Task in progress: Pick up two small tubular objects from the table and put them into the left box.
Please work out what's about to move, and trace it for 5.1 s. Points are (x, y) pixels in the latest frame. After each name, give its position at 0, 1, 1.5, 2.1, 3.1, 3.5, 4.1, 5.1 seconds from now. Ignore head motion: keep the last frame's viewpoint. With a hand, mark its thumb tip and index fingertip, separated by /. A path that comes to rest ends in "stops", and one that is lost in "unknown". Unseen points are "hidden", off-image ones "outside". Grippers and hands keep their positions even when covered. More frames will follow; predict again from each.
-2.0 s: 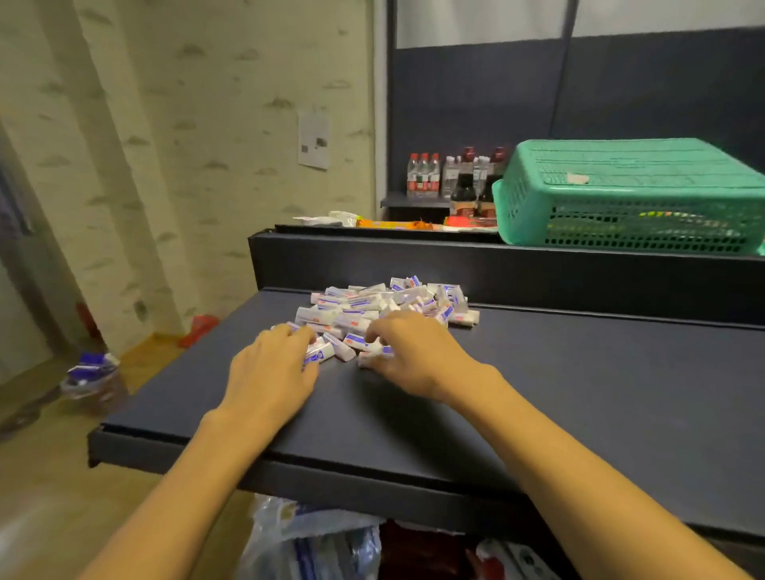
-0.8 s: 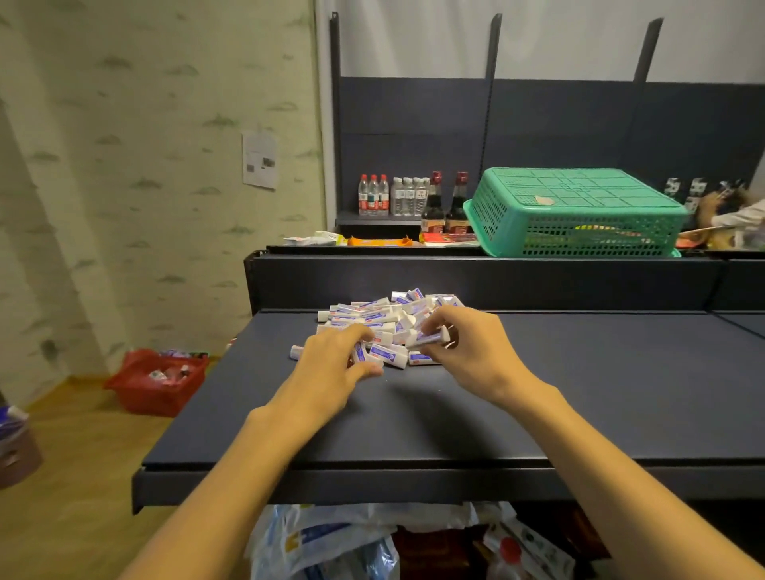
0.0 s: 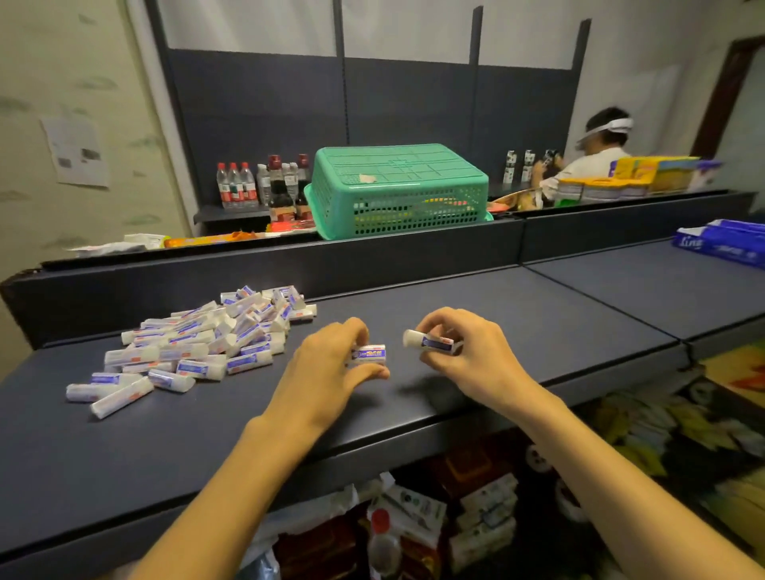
white glue stick with blue label: (367, 353) outside outside outside outside outside outside outside
white glue stick with blue label: (430, 342) outside outside outside (748, 255) (748, 256) (753, 252) (753, 252)
left hand: (393, 370)/(364, 346) (756, 285)/(735, 273) outside (739, 242)/(732, 233) (733, 239)/(722, 231) (737, 238)/(722, 230) (763, 245)/(752, 237) (752, 257)/(739, 254)
right hand: (418, 356)/(417, 336) outside/(758, 271) outside outside/(753, 231) (744, 258)/(731, 249) (745, 257)/(728, 249) (750, 238)/(741, 238) (744, 244)/(735, 242)

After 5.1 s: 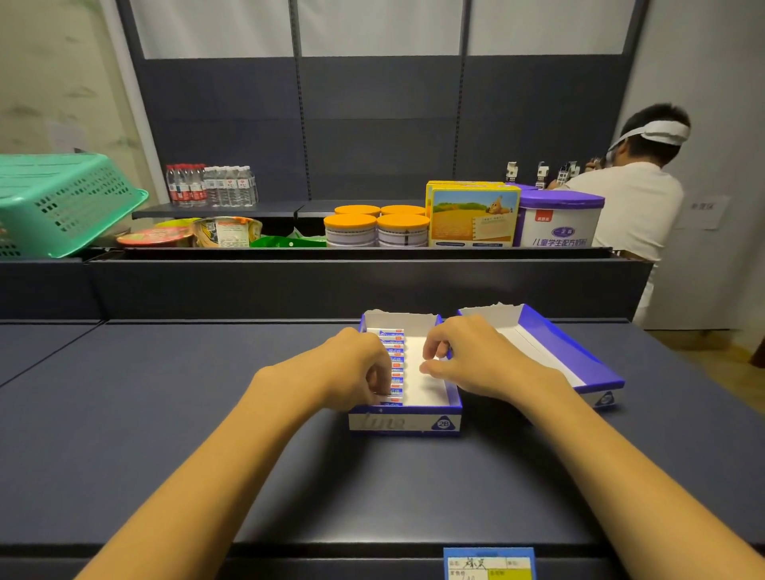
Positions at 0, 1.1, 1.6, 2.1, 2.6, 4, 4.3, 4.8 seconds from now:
white glue stick with blue label: hidden hidden hidden hidden outside outside outside (228, 377)
white glue stick with blue label: hidden hidden hidden hidden outside outside outside (292, 410)
left hand: (386, 396)/(390, 383) (3, 400)/(9, 387) outside outside outside outside outside (232, 397)/(244, 363)
right hand: (416, 365)/(421, 356) (16, 395)/(35, 369) outside outside outside outside outside (268, 413)/(294, 386)

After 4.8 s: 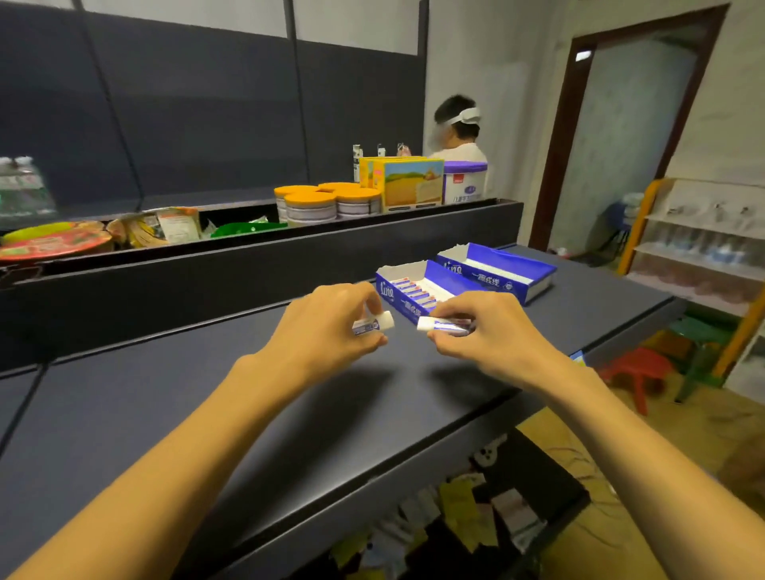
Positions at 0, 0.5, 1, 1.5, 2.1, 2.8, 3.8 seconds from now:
white glue stick with blue label: (372, 324) (421, 286) (422, 285) (444, 307) (434, 329) (433, 335) (439, 334)
white glue stick with blue label: (443, 324) (497, 274) (453, 259) (433, 266) (448, 270) (448, 268) (450, 260)
left hand: (389, 335)/(379, 309) (449, 289)/(435, 270) (450, 290)/(440, 272) (475, 299)/(468, 287) (457, 313)/(450, 307) stops
right hand: (429, 333)/(427, 312) (487, 280)/(479, 270) (445, 266)/(438, 256) (427, 271)/(420, 261) (439, 274)/(432, 263) (439, 273)/(431, 260) (442, 264)/(433, 252)

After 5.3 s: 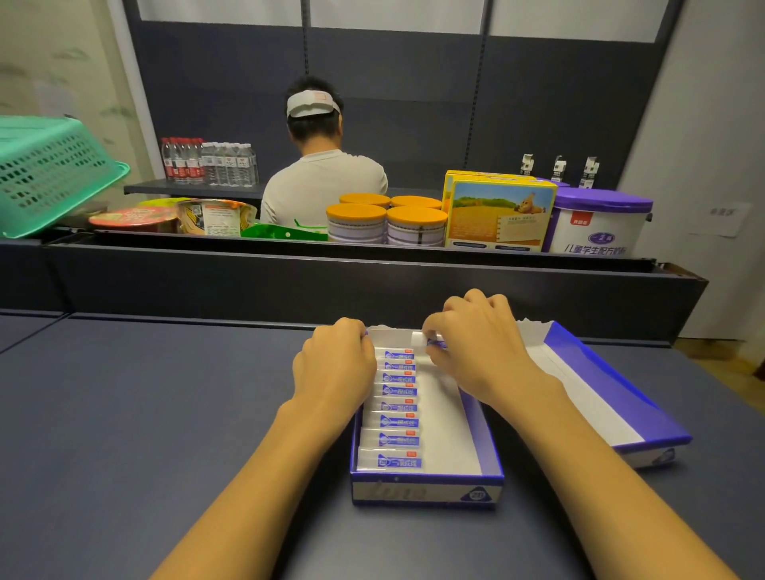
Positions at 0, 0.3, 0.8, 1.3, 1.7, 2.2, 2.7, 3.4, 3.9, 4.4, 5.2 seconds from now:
white glue stick with blue label: (432, 341) (435, 346) (437, 335) (428, 354) (428, 358) (428, 358) (429, 360) (438, 364) stops
left hand: (372, 325)/(363, 326) (372, 324)/(365, 326) (374, 326)/(366, 328) (373, 327)/(368, 332) (375, 330)/(369, 332) (377, 329)/(369, 329) (377, 331)/(367, 330) (377, 331)/(371, 328) (338, 327)/(337, 329) outside outside
right hand: (418, 334)/(418, 322) (421, 338)/(420, 327) (424, 333)/(416, 320) (418, 344)/(419, 330) (423, 347)/(423, 336) (419, 351)/(418, 337) (416, 359)/(416, 343) (437, 351)/(432, 350) (431, 311)/(422, 296) (83, 382)/(88, 365) outside

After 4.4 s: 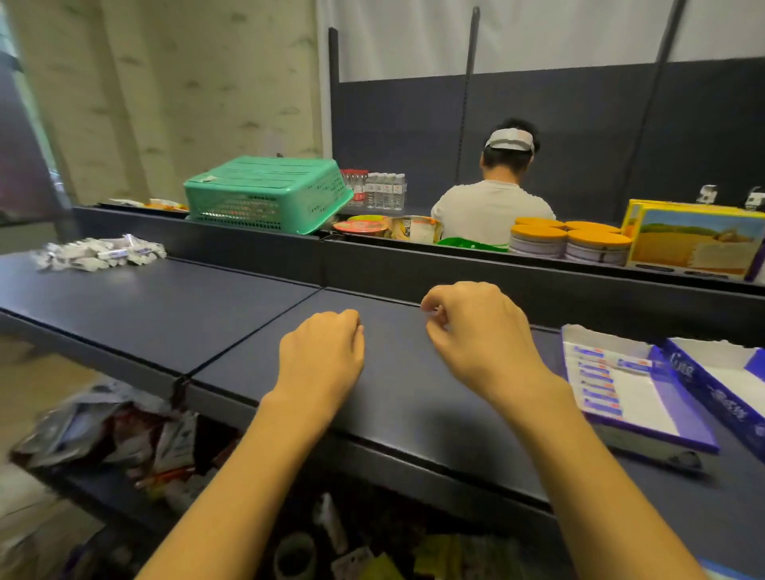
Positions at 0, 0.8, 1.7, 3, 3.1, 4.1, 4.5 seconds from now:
white glue stick with blue label: hidden hidden (37, 263) (73, 273) (77, 274) (430, 333) (547, 343)
white glue stick with blue label: hidden hidden (66, 263) (71, 271) (77, 284) (458, 371) (665, 373)
left hand: (359, 317)/(351, 325) (11, 309)/(15, 318) (27, 259)/(55, 248) (61, 270)/(75, 268) (67, 286)/(89, 272) (436, 347)/(435, 330) (569, 350)/(562, 328)
right hand: (430, 308)/(421, 302) (50, 293)/(65, 295) (62, 261)/(72, 259) (74, 275)/(75, 253) (80, 285)/(81, 272) (434, 371)/(463, 357) (636, 374)/(651, 352)

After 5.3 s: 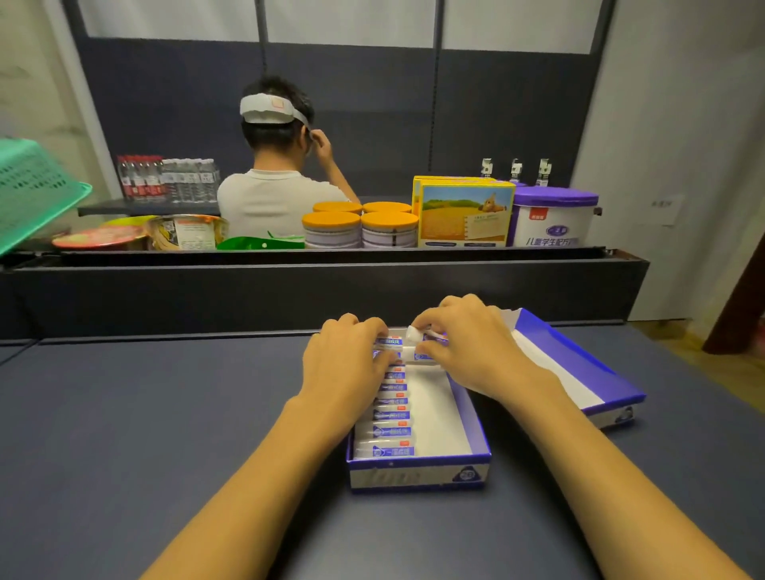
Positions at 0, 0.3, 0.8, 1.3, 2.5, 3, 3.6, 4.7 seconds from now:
white glue stick with blue label: (385, 341) (385, 338) (374, 323) (375, 330) (375, 334) (375, 333) stops
white glue stick with blue label: (426, 337) (423, 348) (422, 364) (421, 366) (419, 364) (419, 366) (418, 366) (425, 366)
left hand: (401, 340)/(388, 318) (392, 336)/(384, 318) (377, 325)/(372, 306) (381, 331)/(372, 310) (379, 332)/(372, 312) (381, 334)/(373, 313) (381, 332)/(375, 316) (389, 333)/(381, 314)
right hand: (412, 337)/(408, 318) (403, 346)/(402, 334) (401, 351)/(402, 332) (405, 353)/(407, 333) (409, 349)/(412, 342) (410, 355)/(412, 340) (395, 350)/(396, 346) (394, 322)/(389, 307)

